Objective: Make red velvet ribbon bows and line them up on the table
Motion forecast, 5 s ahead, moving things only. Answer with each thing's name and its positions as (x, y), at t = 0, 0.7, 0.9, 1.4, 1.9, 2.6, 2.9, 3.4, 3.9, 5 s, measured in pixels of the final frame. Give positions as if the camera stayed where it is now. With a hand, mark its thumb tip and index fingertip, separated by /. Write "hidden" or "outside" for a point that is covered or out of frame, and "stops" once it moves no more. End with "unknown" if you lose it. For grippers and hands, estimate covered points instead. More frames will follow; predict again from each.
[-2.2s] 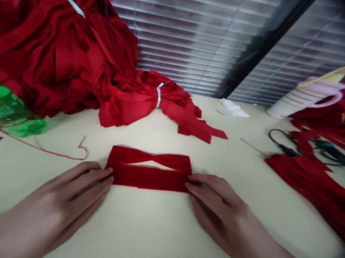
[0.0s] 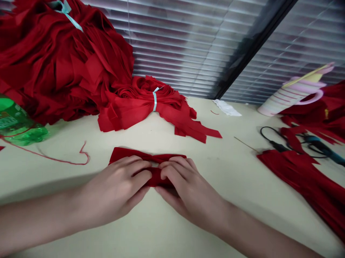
left hand: (149, 183)/(156, 177) (144, 180)/(155, 173) (144, 181)/(154, 175) (135, 192)/(149, 189) (139, 189)/(150, 186) (139, 191)/(150, 183) (128, 191)/(145, 189) (132, 190)/(153, 184) (134, 190)/(150, 184) (133, 187)/(149, 184)
right hand: (160, 184)/(163, 185) (160, 183)/(161, 180) (159, 183)/(158, 177) (159, 184)/(153, 178) (161, 182)/(154, 177) (156, 184)/(152, 183) (203, 152)/(201, 145) (192, 173)/(186, 179) (189, 185)/(193, 185) (194, 186)/(191, 189)

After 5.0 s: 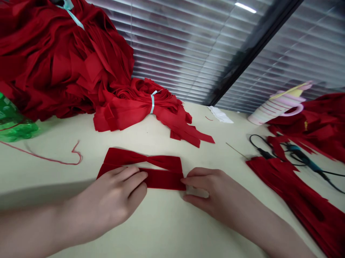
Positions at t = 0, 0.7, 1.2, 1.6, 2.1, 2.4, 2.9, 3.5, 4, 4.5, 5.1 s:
left hand: (126, 190)/(142, 186) (133, 193)/(147, 186) (133, 194)/(147, 183) (139, 186)/(146, 190) (145, 180)/(145, 187) (144, 180)/(149, 184) (139, 177)/(142, 185) (142, 174)/(140, 187) (144, 172)/(142, 186) (134, 174)/(139, 183) (143, 175)/(142, 185)
right hand: (186, 190)/(183, 192) (181, 181)/(180, 193) (157, 177)/(156, 187) (152, 176)/(150, 185) (149, 179)/(146, 182) (149, 180)/(146, 184) (149, 179)/(147, 184) (148, 178)/(145, 189) (150, 179)/(145, 187) (151, 177)/(149, 186) (149, 176)/(148, 182)

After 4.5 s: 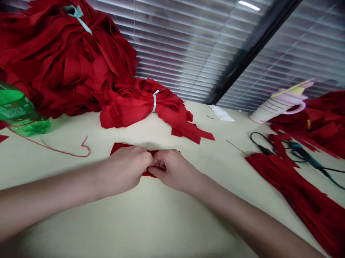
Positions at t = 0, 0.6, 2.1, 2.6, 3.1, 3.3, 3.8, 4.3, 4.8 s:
left hand: (139, 166)/(142, 175) (146, 167)/(146, 176) (146, 167)/(147, 176) (134, 167)/(140, 176) (133, 169)/(139, 177) (131, 170)/(139, 175) (131, 169)/(139, 177) (135, 168)/(146, 174) (141, 167)/(141, 176)
right hand: (153, 169)/(152, 177) (152, 169)/(151, 174) (154, 168)/(153, 176) (154, 170)/(156, 178) (154, 170)/(153, 174) (159, 170)/(154, 175) (151, 170)/(152, 176) (154, 177)/(153, 180) (152, 170)/(152, 176)

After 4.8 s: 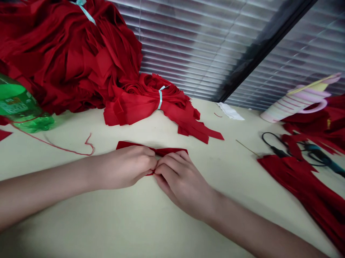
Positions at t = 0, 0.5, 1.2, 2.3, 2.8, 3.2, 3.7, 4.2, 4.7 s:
red velvet ribbon strip: (153, 173) (153, 174) (155, 173) (155, 171) (156, 172) (155, 172) (153, 172) (154, 179) (171, 200)
left hand: (147, 167)/(148, 176) (150, 170)/(149, 179) (154, 169)/(154, 180) (150, 167)/(148, 170) (155, 168)/(155, 177) (151, 170)/(151, 176) (145, 173)/(144, 179) (147, 182)/(149, 188) (153, 192)/(146, 210)
right hand: (159, 171)/(158, 177) (159, 171)/(161, 179) (161, 169)/(168, 172) (160, 165)/(160, 176) (161, 175)/(165, 179) (158, 171)/(160, 178) (157, 173)/(158, 177) (160, 184)/(162, 187) (163, 195)/(163, 199)

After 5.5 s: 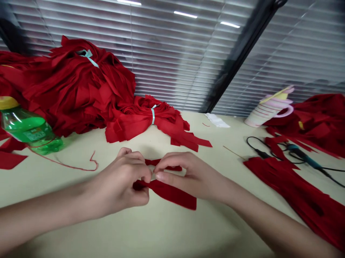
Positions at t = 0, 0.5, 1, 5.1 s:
red velvet ribbon strip: (152, 184) (138, 182) (81, 219) (73, 177)
red thread: (80, 168) (80, 168) (80, 168) (102, 155)
left hand: (141, 185)/(143, 190) (127, 186)/(127, 188) (74, 213)/(70, 231) (70, 178)/(78, 179)
right hand: (157, 179)/(156, 179) (149, 182)/(150, 169) (112, 158)/(117, 158) (99, 150)/(99, 163)

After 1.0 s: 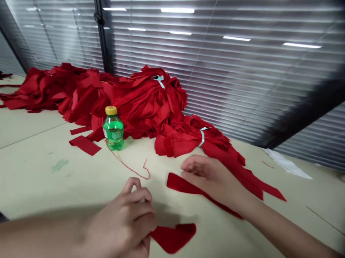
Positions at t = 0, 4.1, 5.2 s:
red velvet ribbon strip: (155, 232) (143, 182) (196, 202)
red thread: (136, 173) (169, 170) (196, 172)
left hand: (149, 221)/(146, 240) (141, 182)/(147, 186) (190, 206)/(195, 211)
right hand: (178, 176)/(180, 177) (171, 166)/(171, 178) (213, 169)/(204, 183)

